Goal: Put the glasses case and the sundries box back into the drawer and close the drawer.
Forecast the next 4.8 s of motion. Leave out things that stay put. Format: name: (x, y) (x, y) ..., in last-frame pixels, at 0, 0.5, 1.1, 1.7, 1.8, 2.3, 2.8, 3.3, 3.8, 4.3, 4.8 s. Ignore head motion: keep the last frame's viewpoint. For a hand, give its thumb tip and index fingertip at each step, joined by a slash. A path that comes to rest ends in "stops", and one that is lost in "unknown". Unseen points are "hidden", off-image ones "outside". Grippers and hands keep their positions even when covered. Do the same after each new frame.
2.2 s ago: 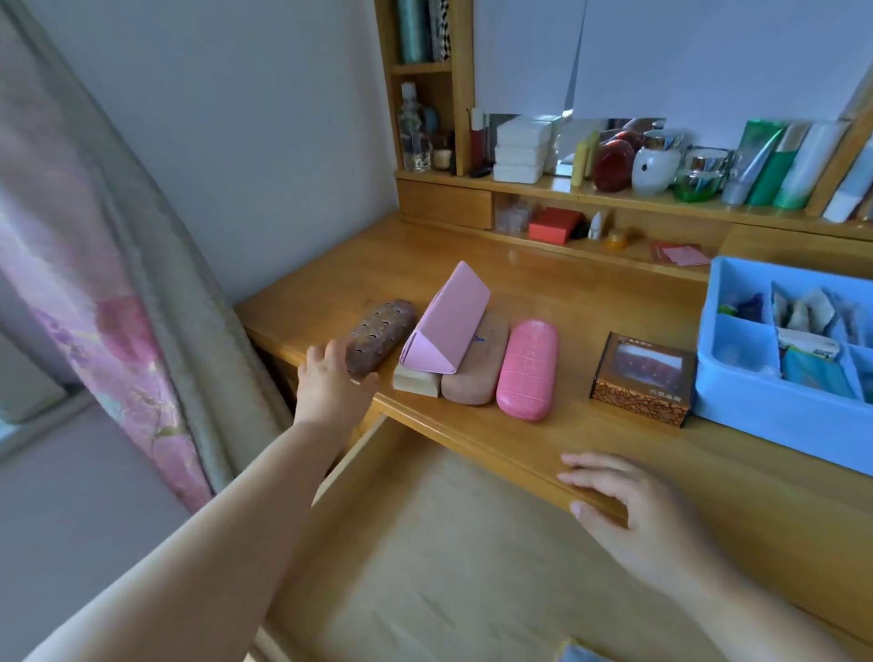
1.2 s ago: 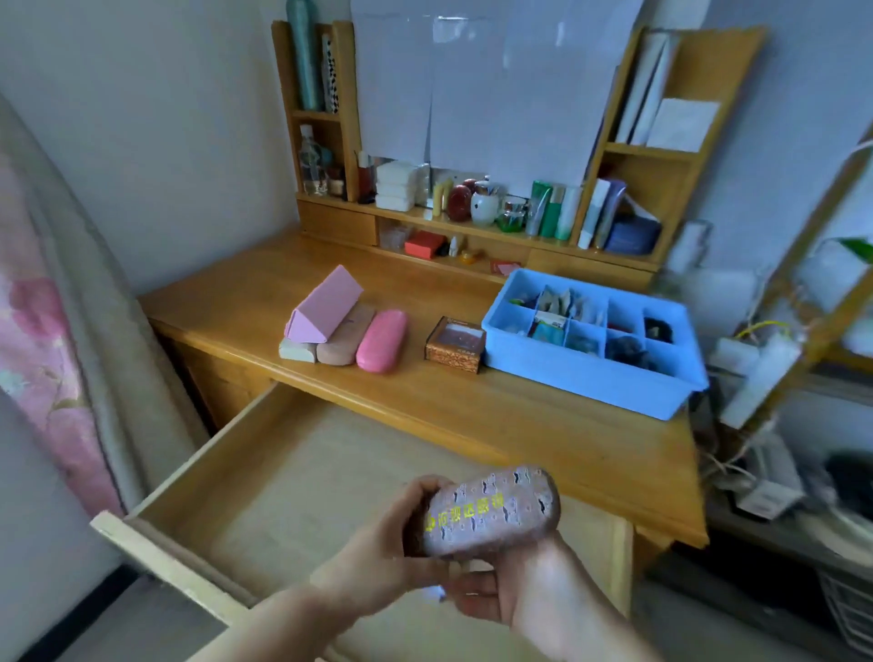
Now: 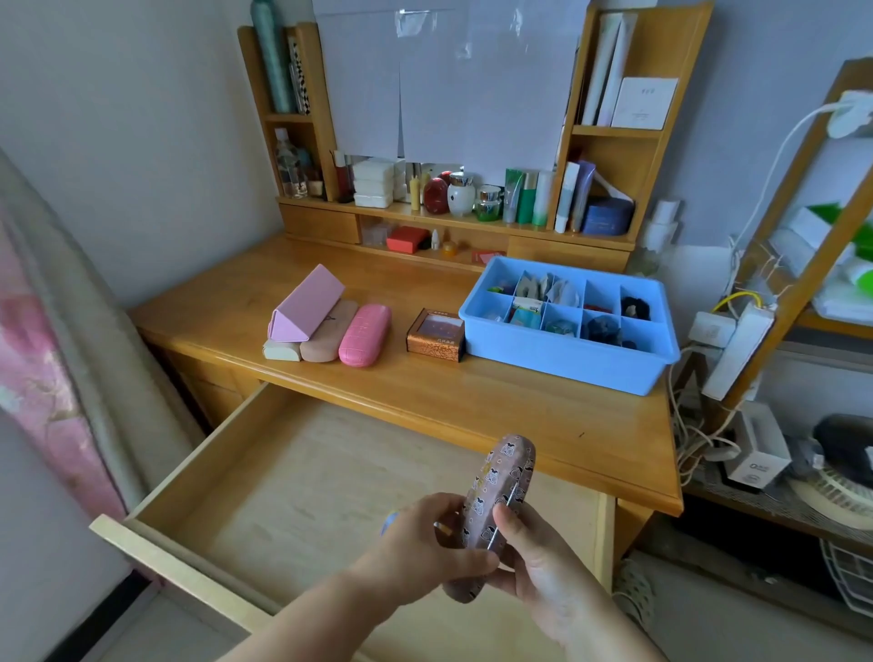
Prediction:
brown patterned glasses case: (491, 516) (493, 474) (488, 514) (510, 467) (520, 452) (527, 448) (526, 468) (482, 485) (472, 479) (469, 454) (473, 492)
folded light blue lens cloths: (391, 523) (391, 523) (391, 523) (391, 523) (391, 523) (412, 547) (400, 481) (482, 498) (476, 486) (478, 460) (481, 498)
left hand: (498, 562)/(481, 512) (514, 522)/(462, 466) (425, 470)/(453, 459) (417, 474)/(396, 462) (405, 507)/(372, 490) (408, 542)/(383, 537) (402, 484)/(398, 469) (470, 491)/(444, 488) (496, 561)/(490, 498) (486, 512)/(511, 491) (454, 477)/(453, 409)
right hand: (486, 513)/(465, 502) (509, 475)/(480, 484) (562, 462)/(489, 485) (540, 453)/(539, 450) (549, 437)/(549, 432) (562, 426)/(559, 433) (557, 438)/(558, 452) (512, 448)/(503, 459) (503, 438)/(493, 454) (487, 459)/(480, 434) (495, 477)/(490, 455)

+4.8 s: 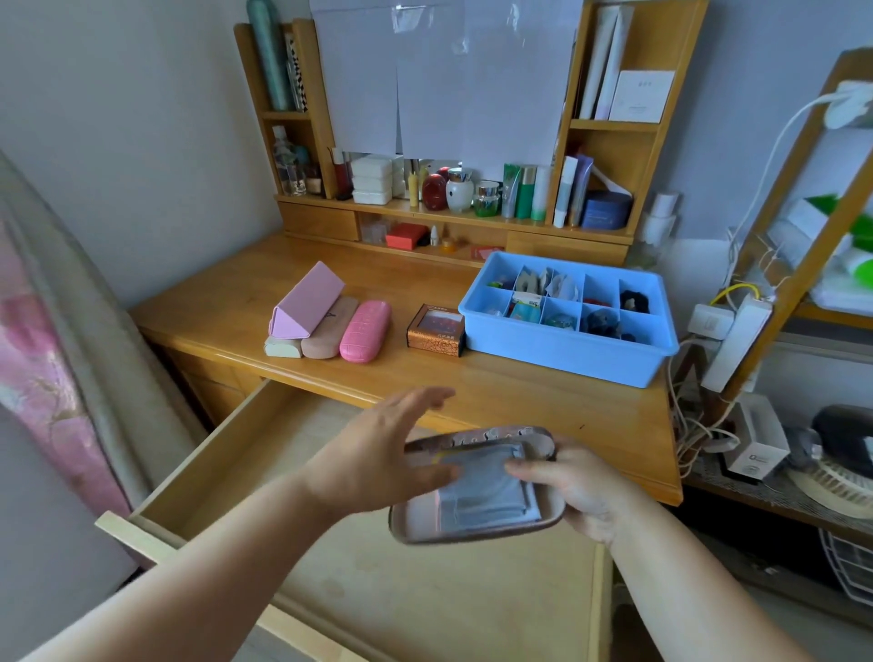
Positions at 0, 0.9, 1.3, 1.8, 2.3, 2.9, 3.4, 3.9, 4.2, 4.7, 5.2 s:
brown patterned glasses case: (475, 483) (505, 469) (464, 446) (343, 328) (390, 305) (405, 369) (356, 443) (318, 488) (282, 493) (251, 507) (241, 498)
bright pink glasses case: (364, 330) (364, 330) (364, 330) (364, 330) (364, 330) (370, 325) (301, 415) (241, 471) (221, 474) (203, 462) (203, 462)
left hand: (455, 469)/(454, 402) (501, 473)/(487, 427) (476, 471)/(459, 414) (350, 356)/(341, 319) (398, 327)/(384, 294) (391, 332)/(361, 302) (301, 448)/(302, 387) (246, 496)/(261, 439) (221, 474)/(237, 435) (196, 462)/(211, 454) (192, 458)/(210, 460)
right hand: (496, 468)/(491, 447) (518, 452)/(484, 450) (479, 434)/(469, 418) (456, 390)/(450, 384) (428, 353)/(431, 343) (417, 344)/(417, 339) (363, 421)/(366, 408) (324, 468)/(339, 444) (288, 472)/(303, 448) (265, 485)/(292, 440) (293, 342)/(321, 308)

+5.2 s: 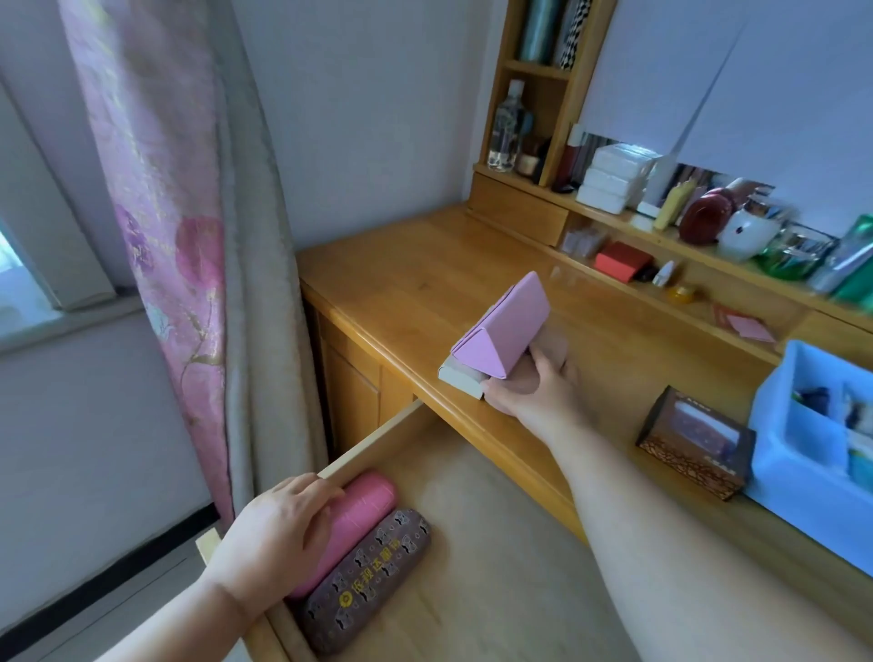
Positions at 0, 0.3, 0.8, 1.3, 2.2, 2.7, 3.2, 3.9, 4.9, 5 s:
brown patterned glasses case: (366, 579) (366, 579) (366, 579) (374, 600) outside outside outside outside hidden hidden
bright pink glasses case: (344, 525) (344, 525) (344, 525) (344, 525) (344, 525) (374, 532) (375, 477) (443, 616) (449, 629) (449, 629)
tan glasses case with blue logo: (532, 366) (534, 364) (536, 466) (488, 608) (512, 546) (499, 523) (364, 531) stops
lilac triangular glasses case: (502, 326) (502, 326) (502, 326) (502, 326) (502, 326) (502, 326) (502, 326) (502, 326) (584, 396) (584, 398)
left hand: (328, 507)/(343, 505) (328, 511)/(341, 507) (323, 517)/(334, 506) (419, 545)/(436, 492) outside/(510, 618) (374, 551)/(362, 494) (394, 470)/(386, 423) (446, 641)/(431, 579) (579, 430)/(550, 377) (577, 423)/(552, 408)
right hand: (486, 382)/(525, 341) (512, 394)/(541, 357) (573, 541)/(560, 473) outside/(504, 571) (531, 588)/(536, 521) (531, 534)/(540, 527) (394, 515)/(404, 500) (466, 661)/(470, 653) (585, 419)/(609, 386) (579, 430)/(596, 395)

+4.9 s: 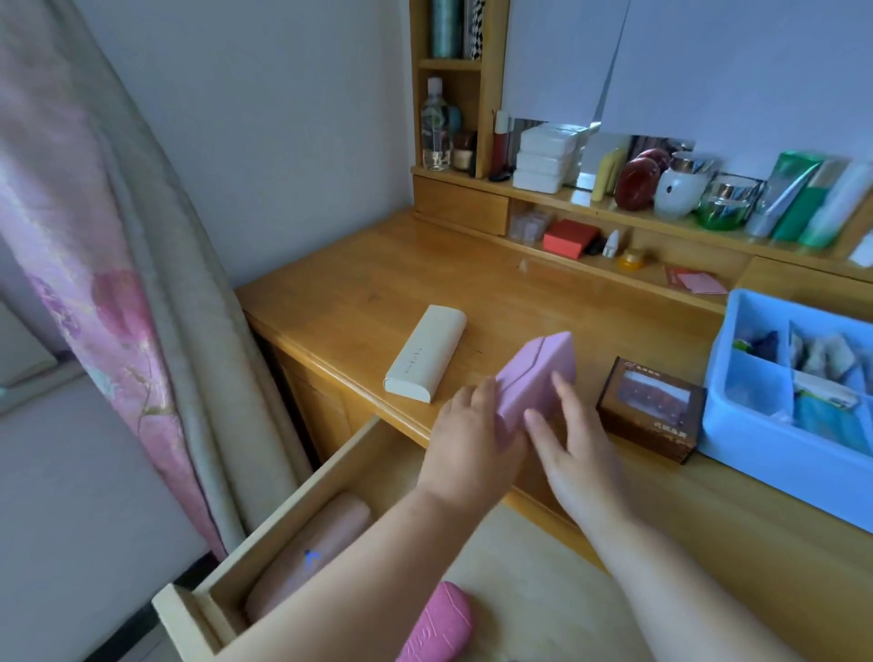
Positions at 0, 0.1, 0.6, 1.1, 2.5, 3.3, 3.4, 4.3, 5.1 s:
brown patterned glasses case: hidden hidden outside outside outside outside outside (350, 596) (364, 586)
bright pink glasses case: (434, 631) (434, 631) (434, 631) (434, 631) (403, 608) (311, 533) (310, 535) (300, 545) (300, 545)
lilac triangular glasses case: (532, 382) (533, 384) (519, 398) (520, 399) (520, 399) (520, 399) (520, 399) (520, 399) (528, 396)
cream glasses case: (426, 352) (426, 352) (424, 346) (377, 587) (348, 628) stops
left hand: (524, 418)/(493, 370) (518, 413)/(498, 401) (420, 377)/(400, 336) (360, 638)/(365, 553) (285, 549)/(294, 494) (310, 582)/(323, 509) (312, 580)/(324, 505) (347, 586)/(324, 506) (528, 433)/(486, 386)
right hand: (528, 406)/(552, 369) (526, 418)/(542, 379) (524, 442)/(541, 390) (528, 532)/(529, 485) (446, 569)/(448, 550) outside/(462, 635) outside (389, 591)/(379, 504) (558, 473)/(551, 428)

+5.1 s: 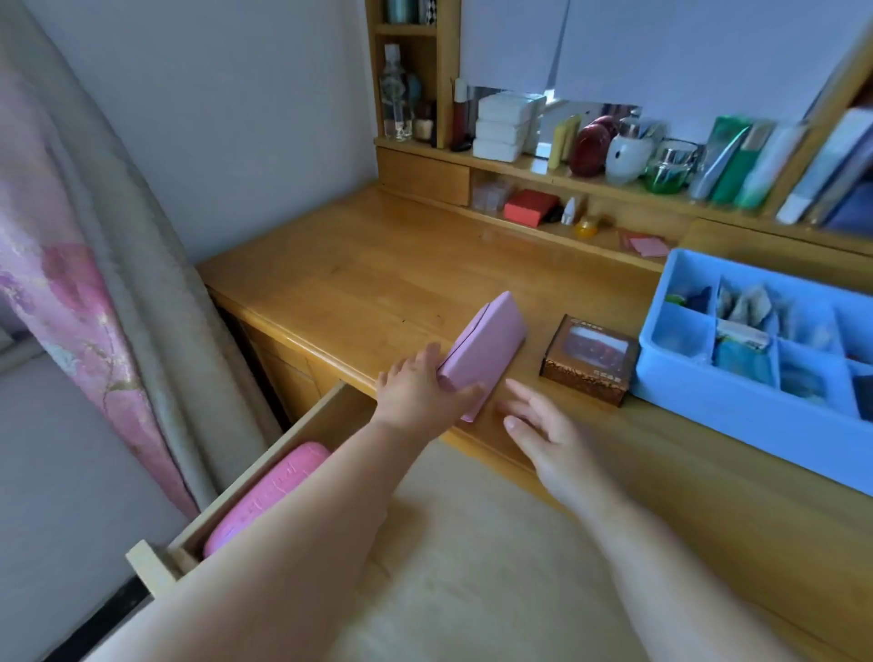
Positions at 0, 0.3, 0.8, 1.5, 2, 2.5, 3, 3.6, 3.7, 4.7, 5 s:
lilac triangular glasses case: (482, 352) (462, 409) (482, 584) (382, 467) (389, 477) stops
blue divided sundries box: (771, 358) (771, 358) (771, 358) (771, 358) (771, 358) (771, 358) (815, 374) outside outside outside (643, 661)
left hand: (480, 385)/(443, 345) (431, 449)/(439, 394) (416, 541)/(434, 493) (351, 545)/(341, 491) (373, 530)/(359, 477) (675, 372)/(673, 343) (648, 319)/(650, 317) (638, 326)/(666, 309) (586, 388)/(621, 377) (429, 604)/(444, 567) (474, 558)/(479, 524)
right hand: (506, 418)/(500, 379) (546, 404)/(563, 360) (551, 659)/(534, 561) (410, 500)/(421, 454) (484, 532)/(465, 495) outside outside outside outside outside outside

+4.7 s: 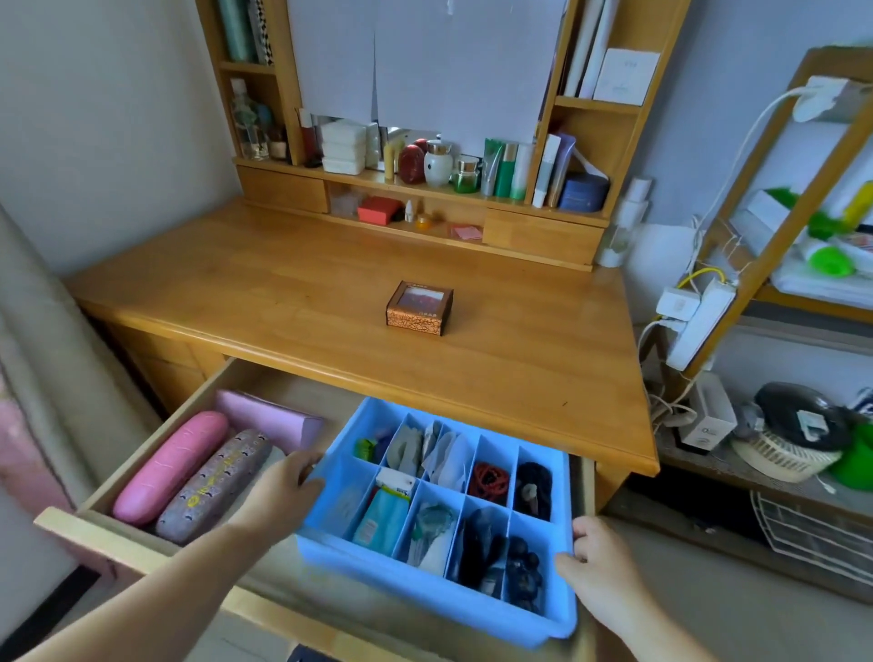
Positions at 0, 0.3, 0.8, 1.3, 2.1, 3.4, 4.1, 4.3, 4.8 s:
blue divided sundries box: (443, 512) (461, 481) (470, 471) (476, 461) (476, 461) (468, 466) (469, 485) (470, 487) (462, 497)
small brown windowed box: (419, 308) (419, 308) (419, 308) (419, 308) (439, 374) (528, 641) stops
left hand: (315, 484)/(325, 462) (350, 456)/(353, 435) (369, 439)/(367, 415) (397, 349)/(383, 319) (443, 415)/(428, 356) (509, 578)/(506, 559) (383, 528)/(389, 519) (380, 527)/(389, 517) (282, 640)/(294, 583)
right hand: (559, 562)/(560, 549) (563, 512)/(570, 490) (575, 495)/(561, 487) (535, 392)/(530, 376) (540, 424)/(531, 408) (555, 530)/(540, 521) (528, 582)/(545, 608) (527, 580)/(534, 604) outside/(418, 648)

